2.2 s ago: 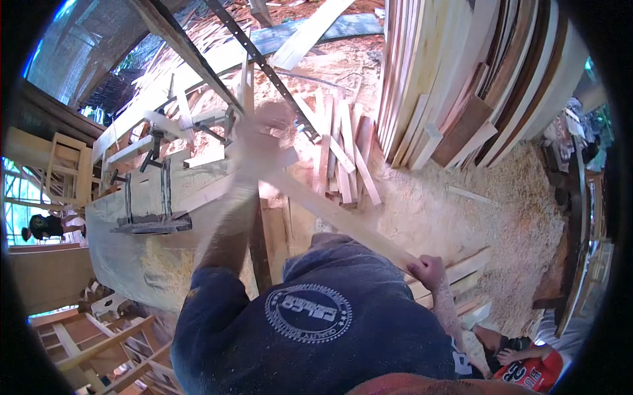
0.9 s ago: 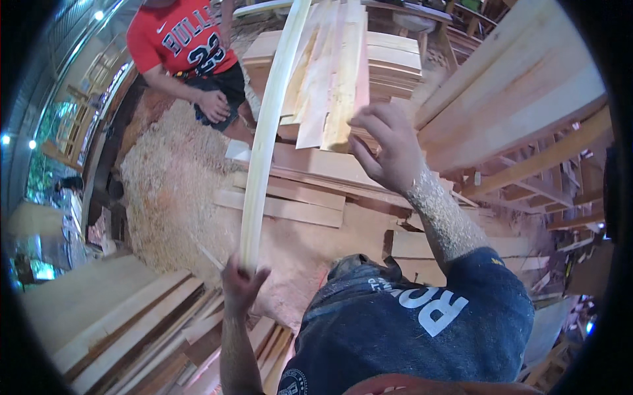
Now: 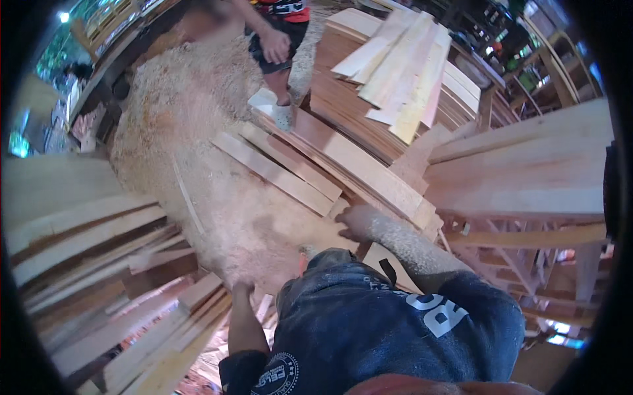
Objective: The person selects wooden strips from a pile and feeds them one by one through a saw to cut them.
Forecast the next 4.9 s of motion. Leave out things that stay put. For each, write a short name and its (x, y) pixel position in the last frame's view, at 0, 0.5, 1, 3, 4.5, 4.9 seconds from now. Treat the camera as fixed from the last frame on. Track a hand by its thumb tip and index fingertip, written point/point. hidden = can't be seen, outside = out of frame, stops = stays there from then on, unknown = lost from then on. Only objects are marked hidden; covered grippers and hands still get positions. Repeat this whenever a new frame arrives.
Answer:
thin yellowish wooden strip: hidden (274, 350) (274, 350) (223, 338) outside outside
left hand: (251, 267)/(246, 263) (302, 289)/(303, 289) (267, 321)/(278, 328) (280, 326)/(271, 319) outside outside
right hand: (342, 233)/(339, 219) (326, 277)/(314, 262) (317, 250)/(307, 236) (261, 296)/(239, 295) (295, 382)/(291, 373) (299, 380)/(292, 368)

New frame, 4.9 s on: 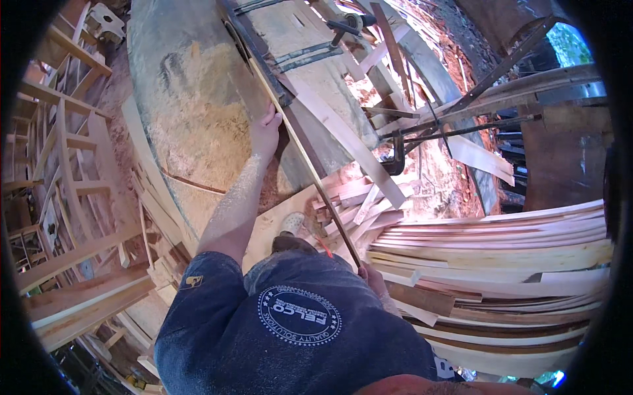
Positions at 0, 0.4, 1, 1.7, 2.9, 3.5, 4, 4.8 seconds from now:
thin yellowish wooden strip: (302, 150) (290, 145) (279, 131) (283, 118) (271, 106) (265, 98) (277, 114) (284, 102)
left hand: (279, 112)/(273, 99) (271, 107)/(266, 97) (263, 97)/(261, 88) (271, 96)/(267, 90) (266, 97)/(262, 94) (251, 80)/(250, 76) (290, 138)/(284, 131) (273, 103)/(274, 103)
right hand: (359, 265)/(357, 259) (357, 257)/(351, 256) (348, 248)/(345, 244) (343, 234)/(341, 232) (333, 219)/(330, 213) (324, 203)/(322, 195) (335, 217)/(332, 211) (317, 184)/(316, 182)

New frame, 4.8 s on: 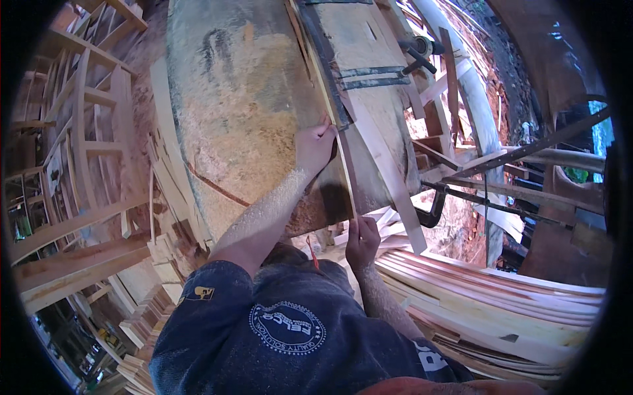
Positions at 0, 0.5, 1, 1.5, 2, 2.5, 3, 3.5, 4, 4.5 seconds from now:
thin yellowish wooden strip: (328, 104) (324, 92) (321, 79) (316, 62) (312, 64) (345, 190) (411, 249) (324, 248) (348, 198) (337, 167)
left hand: (332, 123)/(331, 121) (327, 102)/(323, 96) (335, 129)/(330, 124) (325, 101)/(324, 98) (320, 87)/(318, 86) (345, 218)/(345, 215) (394, 273)/(395, 261) (353, 278)/(355, 276) (334, 166)/(333, 150) (327, 115)/(324, 112)
right hand: (354, 219)/(352, 215) (350, 197)/(351, 189) (347, 178)/(347, 170) (340, 149)/(345, 141) (332, 138)/(343, 136) (368, 292)/(373, 290) (387, 316)/(397, 309) (386, 310)/(394, 298) (364, 299)/(366, 294) (358, 284)/(362, 278)

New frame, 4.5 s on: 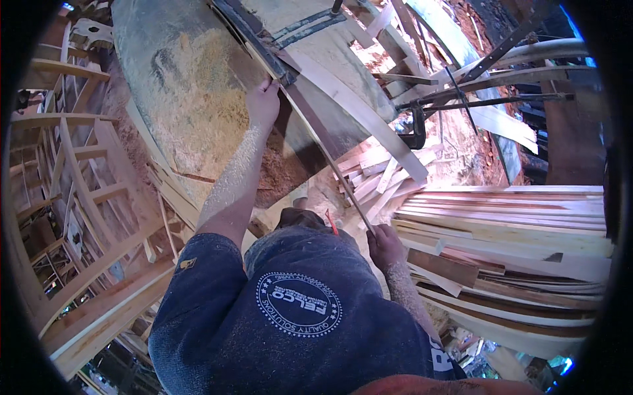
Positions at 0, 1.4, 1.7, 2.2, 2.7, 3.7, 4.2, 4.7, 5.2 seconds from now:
thin yellowish wooden strip: (304, 120) (272, 70) (266, 56) (256, 51) (300, 105) (266, 57) (252, 37) (225, 168) (247, 383)
left hand: (278, 78)/(276, 77) (290, 92)/(286, 85) (278, 78)/(279, 76) (268, 64)/(265, 59) (323, 141)/(315, 126) (285, 81)/(286, 79) (268, 65)/(266, 52) (294, 216)/(276, 202) (260, 381)/(252, 376)
right hand: (369, 232)/(372, 226) (333, 162)/(337, 160) (324, 146)/(328, 144) (309, 125)/(317, 122) (363, 206)/(366, 206) (318, 136)/(328, 127) (312, 127)/(318, 129) (331, 207)/(336, 222) (334, 277)/(341, 269)

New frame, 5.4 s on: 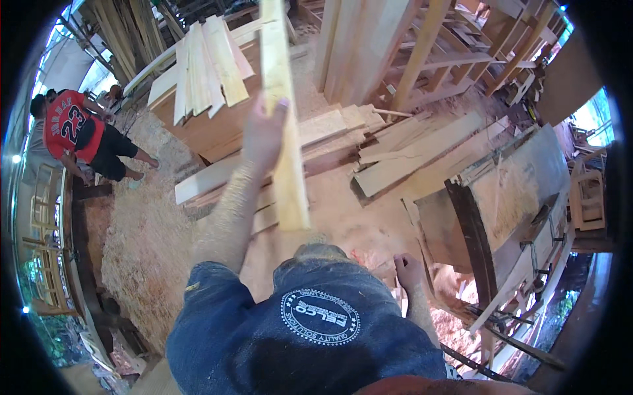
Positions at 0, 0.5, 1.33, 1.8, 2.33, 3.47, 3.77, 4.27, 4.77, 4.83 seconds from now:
thin yellowish wooden strip: (281, 109) (205, 64) hidden hidden hidden hidden hidden hidden hidden hidden
light narrow wooden strip: hidden hidden (416, 347) (416, 347) (400, 335) (458, 302) (464, 294) (484, 281) (502, 263) (504, 260)
left hand: (285, 97)/(278, 92) (223, 76)/(202, 69) (394, 315)/(400, 311) (375, 298)/(377, 292) (376, 314)/(392, 308) (451, 246)/(454, 252) (480, 218)/(484, 208) (493, 275)/(497, 261) (510, 242)/(509, 238) (511, 242)/(510, 238)
right hand: (396, 253)/(398, 259) (361, 251)/(365, 254) (319, 325)/(318, 325) (320, 327)/(316, 335) (308, 332)/(303, 339) (383, 359)/(382, 358) (396, 330)/(392, 332) (403, 324)/(418, 321) (421, 307)/(423, 307) (430, 305)/(430, 305)

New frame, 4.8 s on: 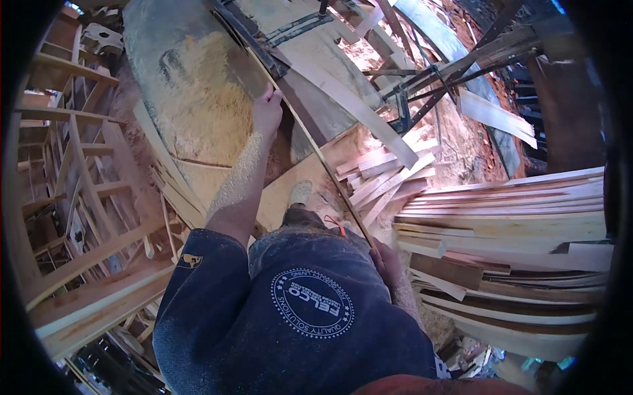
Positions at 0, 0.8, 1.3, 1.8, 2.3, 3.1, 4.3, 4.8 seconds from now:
light narrow wooden strip: (309, 138) (295, 111) (285, 97) (277, 88) (272, 76) (265, 65) (265, 65) (254, 54)
left hand: (278, 88)/(272, 82) (273, 76)/(268, 72) (266, 69)/(261, 65) (270, 78)/(264, 74) (283, 90)/(276, 84) (266, 65)/(262, 63) (259, 62)/(257, 59) (261, 66)/(258, 63)
right hand: (371, 247)/(371, 234) (370, 226)/(368, 218) (364, 216)/(363, 209) (354, 205)/(354, 197) (345, 186)/(345, 181) (325, 154)/(326, 157) (317, 140)/(320, 139) (300, 118)/(304, 117)

